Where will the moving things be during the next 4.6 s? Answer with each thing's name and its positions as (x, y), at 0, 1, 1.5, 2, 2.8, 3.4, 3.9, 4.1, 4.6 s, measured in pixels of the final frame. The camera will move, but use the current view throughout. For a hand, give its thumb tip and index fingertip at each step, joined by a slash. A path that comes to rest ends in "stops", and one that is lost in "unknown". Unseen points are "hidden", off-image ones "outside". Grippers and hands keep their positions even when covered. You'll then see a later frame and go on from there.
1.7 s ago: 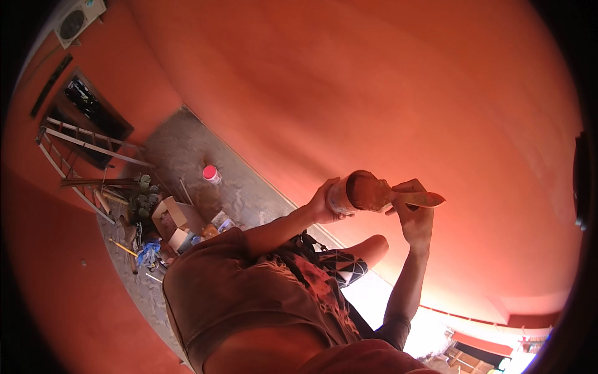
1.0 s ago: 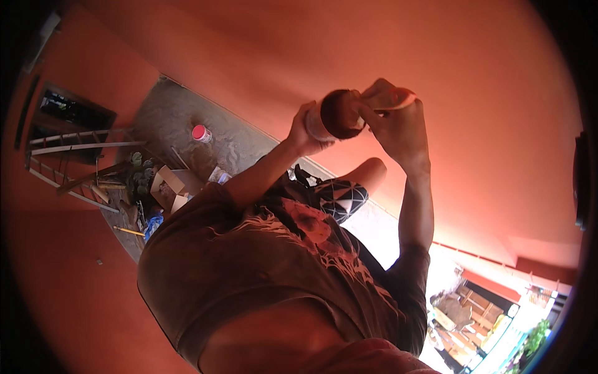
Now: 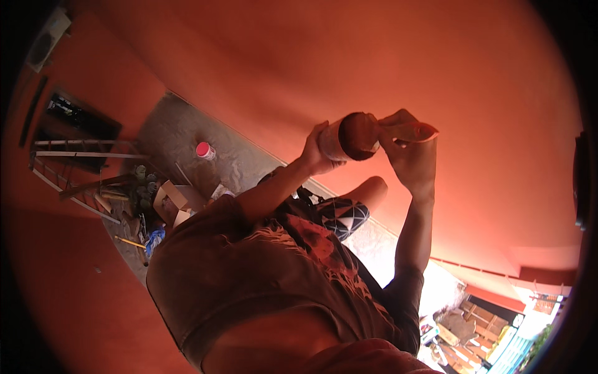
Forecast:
small open paint container: (348, 138) (350, 135) (347, 146) (344, 149) (334, 116) (321, 100) (273, 86) (254, 80) (260, 77)
wooden-handled paintbrush: (391, 134) (403, 145) (383, 157) (378, 148) (379, 114) (366, 92) (366, 22) outside (465, 92)
left hand: (321, 118)/(348, 124) (322, 120)/(349, 126) (326, 124)/(349, 134) (327, 127)/(351, 136) (311, 102)/(339, 112) (296, 88)/(323, 97) (255, 80)/(281, 82) (239, 79)/(264, 78) (245, 74)/(270, 77)
right hand: (376, 127)/(376, 130) (386, 145)/(383, 128) (397, 167)/(387, 162) (391, 158)/(383, 156) (397, 116)/(396, 111) (387, 100)/(378, 89) (371, 21)/(381, 14) outside (458, 74)/(466, 74)

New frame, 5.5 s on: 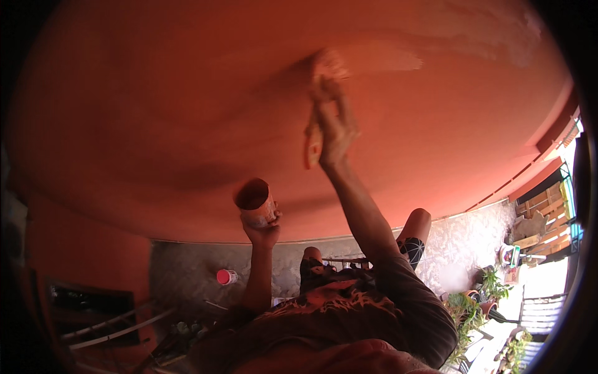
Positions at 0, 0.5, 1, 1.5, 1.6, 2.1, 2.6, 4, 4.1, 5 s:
small open paint container: (255, 202) (255, 203) (255, 201) (258, 205) (256, 207) (259, 208) (260, 211) (257, 211) (257, 211) (244, 210)
wooden-handled paintbrush: (321, 103) (462, 85) (294, 71) (251, 93) (195, 123) (268, 79) (352, 58) (205, 71) (198, 81) (243, 123)
left hand: (242, 209)/(265, 197) (242, 210)/(265, 198) (241, 207)/(267, 196) (245, 214)/(268, 202) (244, 216)/(266, 202) (247, 216)/(268, 203) (247, 219)/(268, 205) (245, 222)/(267, 207) (245, 222)/(267, 207) (237, 217)/(259, 204)
right hand: (314, 109)/(317, 88) (450, 70)/(450, 61) (300, 75)/(299, 64) (246, 107)/(241, 93) (207, 119)/(192, 108) (263, 89)/(261, 74) (327, 40)/(327, 33) (209, 73)/(197, 68) (200, 81)/(188, 78) (251, 125)/(241, 98)

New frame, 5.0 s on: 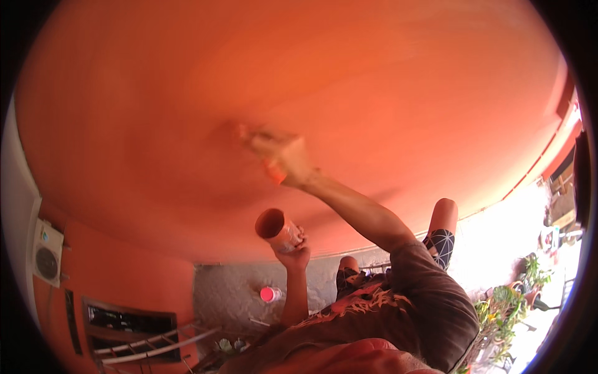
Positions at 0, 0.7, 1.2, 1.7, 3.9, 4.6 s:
wooden-handled paintbrush: (261, 151) (274, 135) (454, 68) (488, 56) hidden (535, 49)
right hand: (269, 152)/(255, 129) (284, 130)/(275, 121) (440, 70)/(440, 60) (486, 51)/(479, 49) unknown

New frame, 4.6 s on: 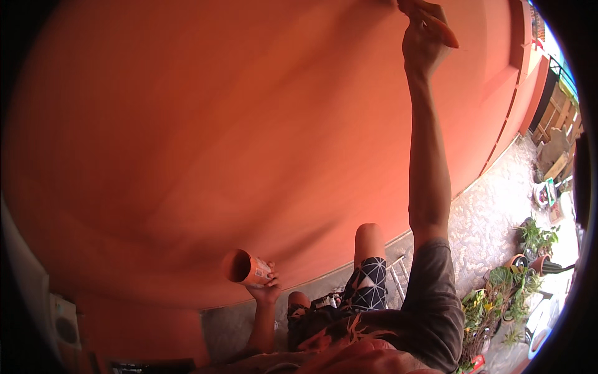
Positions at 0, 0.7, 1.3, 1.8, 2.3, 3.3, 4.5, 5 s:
small open paint container: (248, 268) (250, 267) (249, 270) (242, 269) (246, 270) (244, 267) (250, 262) (280, 256)
wooden-handled paintbrush: (425, 17) (397, 2) outside (209, 104) (218, 130) (322, 18) (326, 10) (308, 193)
left hand: (243, 273)/(259, 259) (246, 274)/(261, 259) (242, 274)/(258, 259) (237, 275)/(247, 259) (239, 277)/(249, 261) (238, 274)/(253, 258) (239, 269)/(257, 255) (264, 266)/(289, 251)
right hand: (405, 2)/outside outside outside (202, 106)/(198, 104) (222, 132)/(207, 130) (310, 15)/(312, 11) (331, 19)/(317, 10) (303, 192)/(307, 182)

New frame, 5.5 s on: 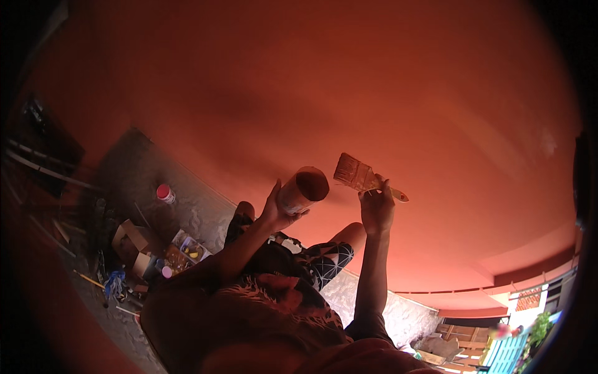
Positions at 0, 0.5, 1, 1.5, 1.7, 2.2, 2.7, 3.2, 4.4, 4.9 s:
small open paint container: (303, 189) (298, 190) (298, 197) (290, 195) (287, 196) (290, 194) (305, 199) (307, 199) (312, 202) (311, 192)
wooden-handled paintbrush: (368, 179) (357, 168) (334, 177) (318, 184) (310, 187) (315, 183) (333, 176) (326, 170) (340, 185) (338, 182)
left hand: (276, 179)/(302, 185) (270, 178)/(297, 181) (276, 181)/(297, 183) (269, 179)/(295, 175) (267, 180)/(291, 176) (266, 179)/(293, 177) (280, 185)/(300, 184) (284, 184)/(303, 183) (291, 186)/(310, 190) (290, 180)/(311, 184)
right hand: (387, 182)/(378, 176) (364, 165)/(365, 161) (325, 177)/(328, 179) (304, 185)/(315, 182) (296, 190)/(304, 180) (300, 186)/(314, 179) (324, 176)/(331, 178) (320, 159)/(330, 173) (341, 188)/(342, 189) (336, 190)/(328, 174)

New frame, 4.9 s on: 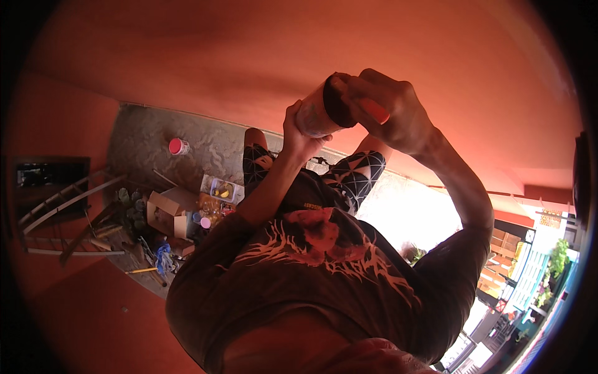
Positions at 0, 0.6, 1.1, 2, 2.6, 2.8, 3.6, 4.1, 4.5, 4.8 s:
small open paint container: (324, 108) (327, 105) (327, 100) (321, 99) (297, 80) (285, 74) (196, 69) stops
wooden-handled paintbrush: (358, 99) (391, 78) (386, 86) (376, 89) (369, 59) (378, 42) outside outside outside outside
left hand: (296, 99)/(322, 98) (295, 96)/(327, 96) (292, 91)/(321, 91) (293, 87)/(320, 86) (262, 80)/(296, 76) (254, 72)/(285, 69) (181, 75)/(203, 63) (180, 76)/(205, 64) (184, 76)/(208, 65) (180, 78)/(203, 66)
right hand: (358, 108)/(343, 91) (400, 76)/(402, 75) (375, 88)/(374, 83) (389, 80)/(390, 83) (391, 71)/(378, 63) (401, 60)/(385, 46) outside outside outside outside

